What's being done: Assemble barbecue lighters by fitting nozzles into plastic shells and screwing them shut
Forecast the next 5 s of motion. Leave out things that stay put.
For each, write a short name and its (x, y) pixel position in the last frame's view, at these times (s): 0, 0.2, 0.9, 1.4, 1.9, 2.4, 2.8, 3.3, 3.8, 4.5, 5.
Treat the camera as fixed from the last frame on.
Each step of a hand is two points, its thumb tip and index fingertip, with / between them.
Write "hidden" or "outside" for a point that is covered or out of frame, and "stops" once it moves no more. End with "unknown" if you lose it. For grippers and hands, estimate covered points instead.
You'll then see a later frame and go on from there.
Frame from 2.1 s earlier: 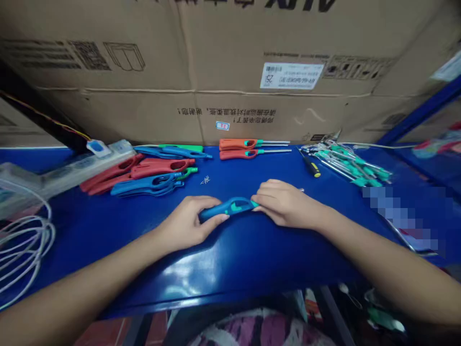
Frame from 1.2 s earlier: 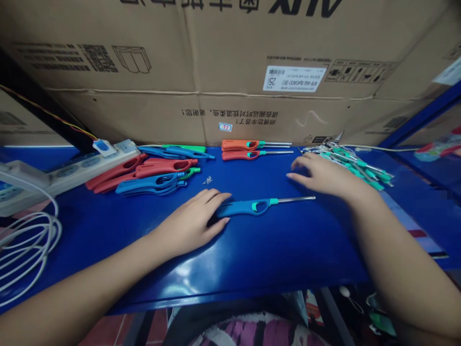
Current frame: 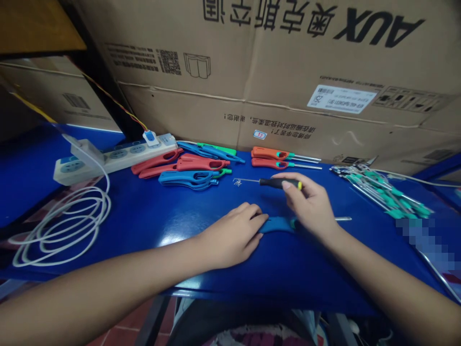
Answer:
blue barbecue lighter: (287, 225) (296, 226) (302, 225) (296, 225) (293, 225) (303, 225) (300, 225) (300, 225) (301, 225) (301, 224) (283, 224)
black and yellow screwdriver: (272, 183) (296, 170) (313, 194) (331, 245) (331, 249) (299, 197) (294, 198) (294, 197) (297, 196) (297, 197) (311, 200)
small silver screw: (240, 180) (252, 178) (291, 224) (364, 283) (368, 296) (275, 230) (267, 225) (267, 223) (268, 222) (267, 223) hidden
left hand: (263, 235)/(271, 221) (265, 236)/(277, 222) (272, 240)/(281, 221) (272, 233)/(279, 221) (270, 234)/(279, 222) (275, 245)/(279, 214) (272, 234)/(275, 222) (270, 228)/(273, 228) (270, 225)/(271, 228) (271, 227)/(268, 230) (275, 232)/(273, 236)
right hand: (281, 182)/(273, 179) (317, 160)/(308, 165) (330, 159)/(320, 177) (328, 249)/(327, 247) (333, 255)/(327, 249) (306, 170)/(304, 182) (303, 174)/(301, 185) (303, 174)/(301, 184) (308, 170)/(302, 183) (312, 169)/(303, 184) (312, 211)/(302, 186)

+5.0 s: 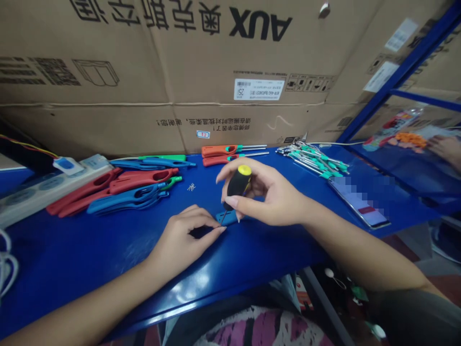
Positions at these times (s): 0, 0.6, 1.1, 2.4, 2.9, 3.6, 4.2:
black and yellow screwdriver: (235, 190) (234, 185) (232, 192) (225, 192) (226, 195) (226, 188) (222, 198)
left hand: (224, 228)/(223, 231) (230, 239)/(227, 212) (223, 230)/(225, 214) (223, 230)/(223, 223) stops
right hand: (227, 202)/(218, 181) (225, 194)/(230, 159) (225, 205)/(231, 170) (222, 209)/(216, 167) (217, 211)/(212, 177) (220, 203)/(219, 162) (225, 207)/(205, 175)

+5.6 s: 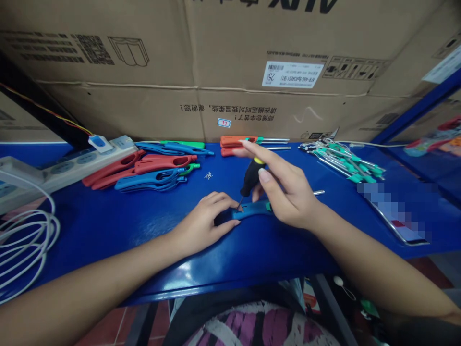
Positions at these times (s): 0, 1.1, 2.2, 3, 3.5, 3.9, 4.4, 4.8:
right hand: (262, 174)/(240, 150) (253, 190)/(236, 165) (252, 189)/(240, 164) (262, 177)/(239, 158) (246, 198)/(238, 170) (254, 186)/(239, 166) (259, 179)/(241, 158) (255, 186)/(244, 168)

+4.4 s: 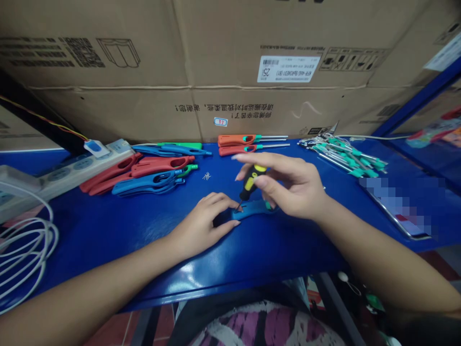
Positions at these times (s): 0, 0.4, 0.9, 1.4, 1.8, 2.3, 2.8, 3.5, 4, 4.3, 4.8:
blue barbecue lighter: (261, 207) (261, 207) (258, 210) (256, 209) (246, 214) (265, 204) (252, 144) (250, 144) stops
black and yellow screwdriver: (250, 184) (250, 185) (251, 187) (245, 187) (240, 187) (326, 131) (326, 134) (323, 140) (303, 155) stops
left hand: (239, 222)/(242, 213) (239, 222)/(242, 212) (238, 222)/(242, 212) (239, 222)/(242, 213) (240, 221)/(241, 207) (243, 215)/(248, 202) (234, 149)/(235, 146) (235, 148)/(234, 143) (236, 148)/(234, 143) (227, 134)/(224, 128) (203, 159)/(198, 155)
right hand: (256, 179)/(236, 157) (252, 186)/(240, 168) (246, 196)/(238, 174) (246, 190)/(231, 175) (234, 197)/(221, 174) (317, 129)/(317, 120) (317, 133)/(317, 133) (315, 139)/(311, 138) (299, 162)/(294, 155) (301, 153)/(295, 149) (289, 158)/(280, 156)

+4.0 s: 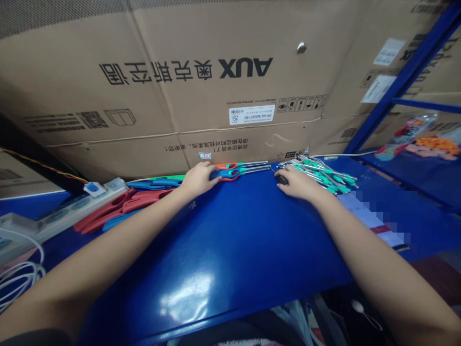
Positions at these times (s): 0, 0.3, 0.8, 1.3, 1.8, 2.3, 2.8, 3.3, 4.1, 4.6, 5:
blue lighter shell half: hidden hidden hidden (211, 183) (244, 224) (230, 216) (236, 192) (242, 249) (238, 231) stops
blue lighter shell half: hidden hidden hidden hidden (244, 228) (231, 223) (239, 224) (233, 221) (232, 216) stops
left hand: (220, 177)/(219, 173) (210, 167)/(208, 161) (190, 190)/(187, 186) (206, 189)/(203, 190) (237, 237)/(243, 224) (219, 228)/(221, 213) (219, 228)/(218, 206) (218, 227)/(222, 224) (217, 229)/(223, 223) (223, 243)/(230, 226) (223, 243)/(229, 227)
right hand: (278, 184)/(274, 178) (278, 177)/(274, 173) (265, 183)/(259, 181) (251, 195)/(243, 190) (250, 233)/(243, 227) (249, 225)/(252, 219) (253, 186)/(259, 192) (252, 234)/(266, 232) (249, 222)/(249, 221) stops

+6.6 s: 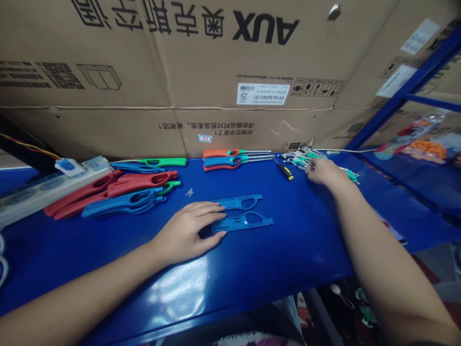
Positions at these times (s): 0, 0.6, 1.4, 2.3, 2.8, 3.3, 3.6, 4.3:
blue lighter shell half: (241, 222) (241, 222) (241, 222) (241, 222) (241, 222) (241, 222) (234, 223) (229, 241)
metal nozzle with white wires: hidden hidden (311, 155) (241, 196) (246, 210) (256, 225) stops
left hand: (224, 232)/(229, 219) (224, 232)/(229, 218) (224, 232)/(229, 219) (218, 225)/(220, 207) (217, 227)/(216, 218) (221, 233)/(230, 225) (218, 232)/(228, 226) (218, 230)/(226, 225)
right hand: (308, 174)/(307, 173) (312, 171)/(312, 167) (309, 157)/(308, 154) (259, 199)/(240, 195) (253, 215)/(250, 215) (265, 229)/(265, 228) (263, 230)/(265, 228) (262, 220)/(262, 227)

